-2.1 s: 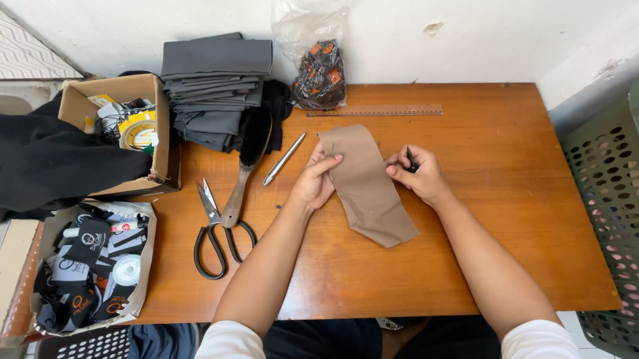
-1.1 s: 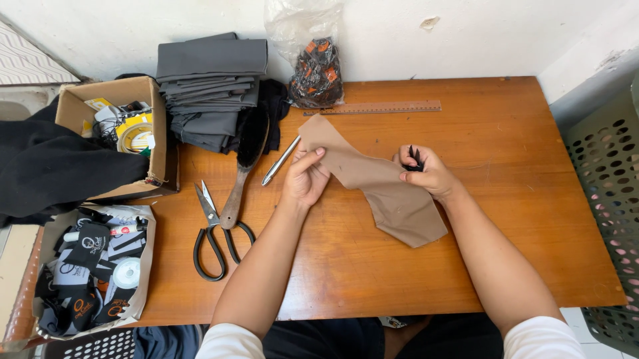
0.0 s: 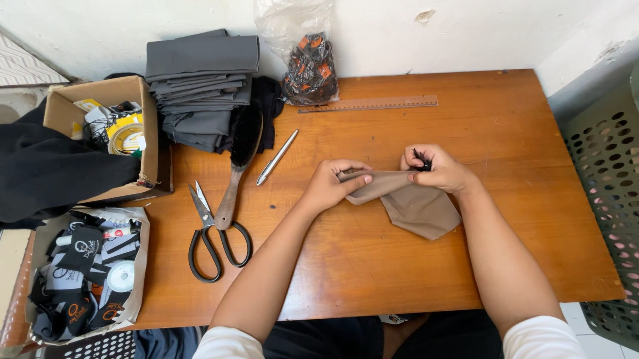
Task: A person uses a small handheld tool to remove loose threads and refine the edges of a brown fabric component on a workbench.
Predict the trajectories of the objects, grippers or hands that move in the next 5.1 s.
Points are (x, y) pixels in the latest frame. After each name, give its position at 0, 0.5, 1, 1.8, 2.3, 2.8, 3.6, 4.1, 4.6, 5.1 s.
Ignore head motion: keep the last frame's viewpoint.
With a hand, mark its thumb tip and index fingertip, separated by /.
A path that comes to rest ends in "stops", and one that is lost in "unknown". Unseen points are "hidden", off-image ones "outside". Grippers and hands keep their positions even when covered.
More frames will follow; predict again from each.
brown fabric piece: (401, 196) (390, 210) (387, 214) stops
small black thread snips: (421, 162) (406, 173) (396, 169) (392, 164) (394, 161) (396, 160) (381, 175) stops
left hand: (372, 180)/(372, 168) (360, 178)/(352, 175) (364, 188)/(360, 170) stops
right hand: (404, 182)/(420, 170) (387, 192)/(406, 178) (367, 180)/(396, 174) (363, 176)/(391, 171) (365, 173)/(391, 169) (367, 171)/(394, 166) (379, 165)/(372, 179) (375, 176)/(370, 181) (373, 172)/(384, 189) (373, 173)/(388, 189)

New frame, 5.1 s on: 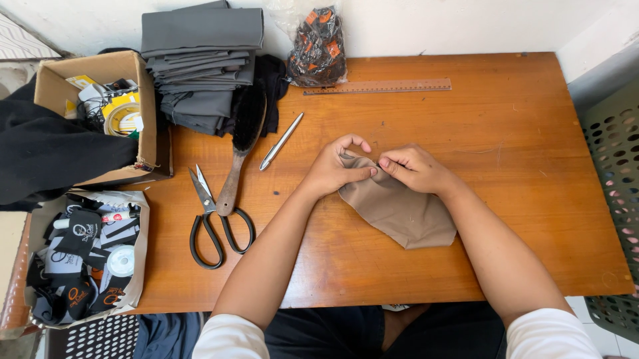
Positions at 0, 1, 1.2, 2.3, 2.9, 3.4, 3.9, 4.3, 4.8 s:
small black thread snips: (385, 164) (386, 160) (384, 160) (383, 162) (382, 163) (382, 163) (383, 163) (393, 157) (408, 153)
left hand: (371, 175)/(369, 152) (373, 171)/(370, 159) (379, 173)/(377, 162) (381, 172)/(380, 162) (383, 174)/(381, 163) (382, 175)/(381, 164) (381, 173)/(381, 163) (379, 172)/(379, 161) (364, 155)/(364, 149)
right hand: (383, 160)/(397, 177) (385, 149)/(397, 173) (384, 153)/(394, 174) (382, 154)/(391, 174) (380, 155)/(392, 175) (380, 155)/(393, 176) (382, 155)/(392, 175) (392, 140)/(389, 163) (384, 171)/(386, 161)

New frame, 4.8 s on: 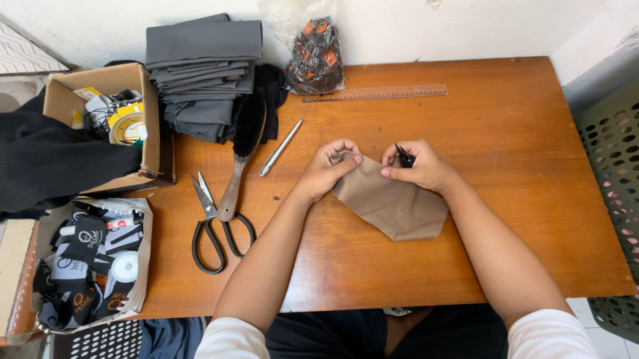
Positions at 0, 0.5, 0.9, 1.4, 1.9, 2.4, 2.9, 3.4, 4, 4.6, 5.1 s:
small black thread snips: (404, 157) (404, 156) (403, 159) (398, 158) (399, 152) (398, 154) (396, 160) (398, 154) (386, 162) (379, 164) (378, 165)
left hand: (361, 160)/(360, 153) (373, 178)/(369, 164) (372, 175)/(365, 165) (373, 179)/(368, 163) (372, 181)/(368, 160) (372, 182)/(368, 158) (371, 182)/(371, 157) (370, 179)/(369, 154) (368, 172)/(362, 149) (378, 173)/(375, 162) (379, 174)/(375, 164)
right hand: (381, 174)/(383, 165) (383, 173)/(386, 166) (380, 178)/(384, 172) (374, 172)/(377, 166) (376, 160)/(376, 159) (375, 157)/(374, 160) (373, 171)/(374, 166) (376, 165)/(377, 161) (383, 154)/(382, 171) (379, 158)/(386, 176) (378, 158)/(388, 177)

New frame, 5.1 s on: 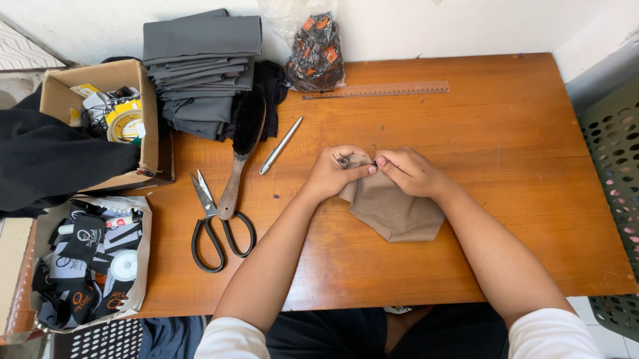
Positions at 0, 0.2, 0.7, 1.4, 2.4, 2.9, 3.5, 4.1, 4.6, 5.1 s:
brown fabric piece: (390, 202) (390, 203) (390, 202) (391, 203) (393, 204) (393, 204) (382, 189) (385, 182) (380, 158) (409, 131)
small black thread snips: (379, 164) (379, 164) (379, 163) (383, 164) (379, 163) (380, 162) (405, 153) (407, 147) (449, 144) (503, 106)
left hand: (380, 173)/(376, 162) (379, 172)/(376, 163) (380, 173)/(376, 162) (381, 172)/(379, 161) (380, 170)/(377, 163) (380, 170)/(377, 162) (351, 145)/(352, 143) (355, 152)/(351, 139) (329, 130)/(330, 122) (344, 131)/(332, 118)
right hand: (379, 156)/(390, 175) (378, 156)/(389, 175) (379, 156)/(387, 175) (382, 151)/(388, 172) (379, 155)/(390, 174) (381, 154)/(384, 171) (383, 171)/(384, 162) (394, 162)/(393, 155) (427, 159)/(428, 148) (485, 98)/(487, 100)

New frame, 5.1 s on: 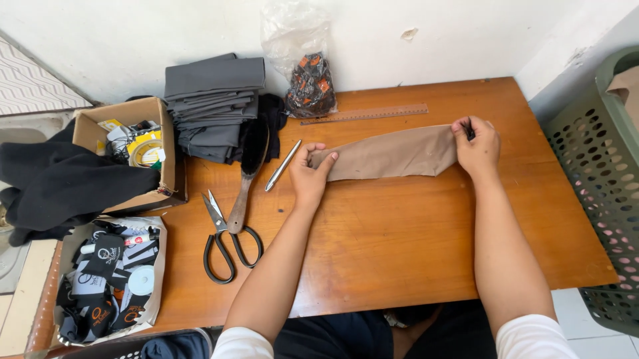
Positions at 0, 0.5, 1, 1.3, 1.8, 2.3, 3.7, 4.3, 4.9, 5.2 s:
brown fabric piece: (391, 155) (391, 156) (396, 157) (403, 170) (405, 163) (403, 163) (348, 155) (334, 161) (346, 160) (341, 153)
small black thread snips: (469, 132) (473, 136) (481, 137) (485, 137) (479, 137) (480, 137) (388, 172) (397, 169) (403, 172) (412, 167)
silver pen: (284, 166) (284, 166) (284, 166) (284, 166) (284, 166) (284, 166) (284, 166) (284, 166) (284, 166) (274, 179)
left hand: (335, 156)/(324, 145) (318, 156)/(316, 150) (328, 164)/(323, 149) (345, 185)/(347, 171) (348, 186)/(356, 179) (370, 195)/(361, 171) (358, 171)/(348, 148) (296, 146)/(326, 135) (302, 155)/(322, 143) (286, 150)/(300, 136)
right hand: (454, 126)/(455, 127) (459, 127)/(462, 133) (475, 124)/(473, 128) (480, 121)/(478, 127) (474, 123)/(472, 129) (477, 123)/(469, 128) (365, 177)/(369, 170) (377, 178)/(379, 169) (387, 171)/(387, 166) (402, 163)/(402, 157)

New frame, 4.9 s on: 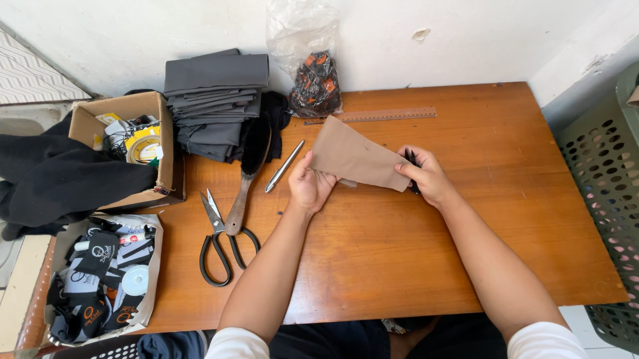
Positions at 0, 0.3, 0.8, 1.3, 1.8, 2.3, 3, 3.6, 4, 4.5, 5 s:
brown fabric piece: (352, 157) (348, 149) (359, 142) (371, 143) (367, 153) (378, 144) (377, 141) (378, 152) (366, 164) (363, 176) (363, 181)
small black thread snips: (412, 170) (422, 165) (438, 158) (452, 153) (446, 154) (470, 146) (462, 145) (453, 153) (432, 163) (426, 167) (409, 170)
left hand: (308, 150)/(328, 138) (291, 145)/(306, 130) (284, 142)/(294, 129) (306, 144)/(301, 132) (317, 146)/(298, 135) (318, 143)/(314, 143) (306, 141)/(306, 141) (309, 147)/(317, 144) (309, 147)/(308, 140) (334, 151)/(341, 142) (357, 170)/(345, 168)
right hand: (395, 168)/(396, 163) (411, 160)/(411, 154) (441, 148)/(438, 139) (457, 144)/(457, 138) (439, 144)/(444, 140) (463, 128)/(467, 128) (451, 129)/(453, 129) (448, 138)/(450, 140) (413, 161)/(421, 158) (404, 171)/(409, 168) (387, 177)/(394, 174)

